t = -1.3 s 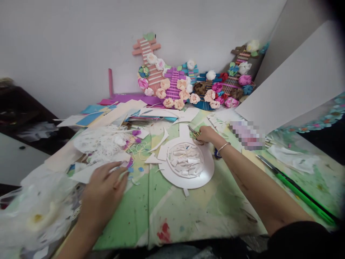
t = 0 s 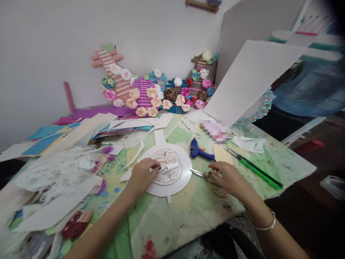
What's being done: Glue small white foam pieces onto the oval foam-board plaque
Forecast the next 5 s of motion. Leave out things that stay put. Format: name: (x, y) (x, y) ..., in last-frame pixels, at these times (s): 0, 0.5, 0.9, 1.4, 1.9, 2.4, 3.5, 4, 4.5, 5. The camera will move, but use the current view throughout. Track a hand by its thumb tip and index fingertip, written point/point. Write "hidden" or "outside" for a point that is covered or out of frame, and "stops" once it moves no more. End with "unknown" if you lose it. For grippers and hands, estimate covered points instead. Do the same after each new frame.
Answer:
blue hot glue gun: (198, 150) (198, 150) (197, 150) (197, 148) (196, 144) (185, 159) (180, 162) (180, 166) (178, 169) (177, 171)
left hand: (158, 166)/(160, 167) (154, 172)/(157, 173) (153, 172)/(156, 172) (140, 164)/(143, 158) (160, 177)/(156, 178) (155, 178)/(154, 178) (155, 180)/(154, 177) (154, 179)/(154, 177) (154, 175)/(156, 176) (153, 173)/(155, 176)
right hand: (213, 171)/(208, 168) (205, 155)/(206, 151) (206, 156)/(206, 156) (200, 153)/(203, 149) (192, 153)/(192, 156) (184, 169)/(182, 169) (179, 172)/(177, 168) (181, 176)/(182, 178) (180, 181)/(182, 185) (178, 182)/(182, 186)

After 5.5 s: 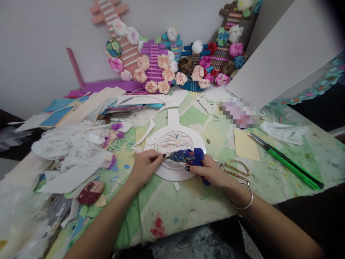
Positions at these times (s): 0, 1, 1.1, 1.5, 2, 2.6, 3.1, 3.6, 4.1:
blue hot glue gun: (190, 157) (204, 148) (203, 148) (205, 146) (211, 140) (211, 139) (224, 133) (209, 146) (202, 154)
left hand: (163, 155)/(164, 161) (169, 169)/(169, 165) (171, 170)/(168, 167) (167, 155)/(170, 149) (168, 152)/(169, 153) (163, 151)/(164, 150) (161, 150)/(160, 147) (162, 149)/(161, 148) (168, 155)/(169, 151)
right hand: (188, 168)/(192, 171) (202, 160)/(205, 163) (200, 160)/(204, 163) (202, 158)/(204, 160) (208, 150)/(207, 154) (207, 144)/(206, 149) (217, 138)/(215, 142) (203, 156)/(203, 160) (196, 164)/(195, 165)

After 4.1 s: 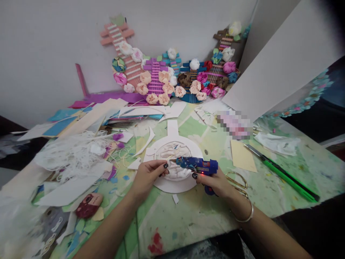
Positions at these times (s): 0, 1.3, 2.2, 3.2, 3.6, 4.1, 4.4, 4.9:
blue hot glue gun: (199, 166) (220, 150) (221, 150) (221, 151) (222, 151) (222, 152) (223, 152) (208, 166)
small white foam rectangle: (176, 198) (176, 198) (176, 198) (176, 198) (175, 200) (157, 211) (161, 191) (166, 163)
left hand: (167, 167)/(168, 163) (168, 160)/(171, 158) (165, 162)/(166, 164) (176, 200)/(176, 198) (174, 203)/(177, 201) (148, 218)/(151, 212) unknown
right hand: (194, 176)/(193, 177) (212, 156)/(209, 158) (212, 157)/(210, 158) (212, 158)/(211, 159) (212, 158)/(211, 158) (213, 159)/(211, 158) (212, 159)/(211, 158) (202, 178)/(201, 178)

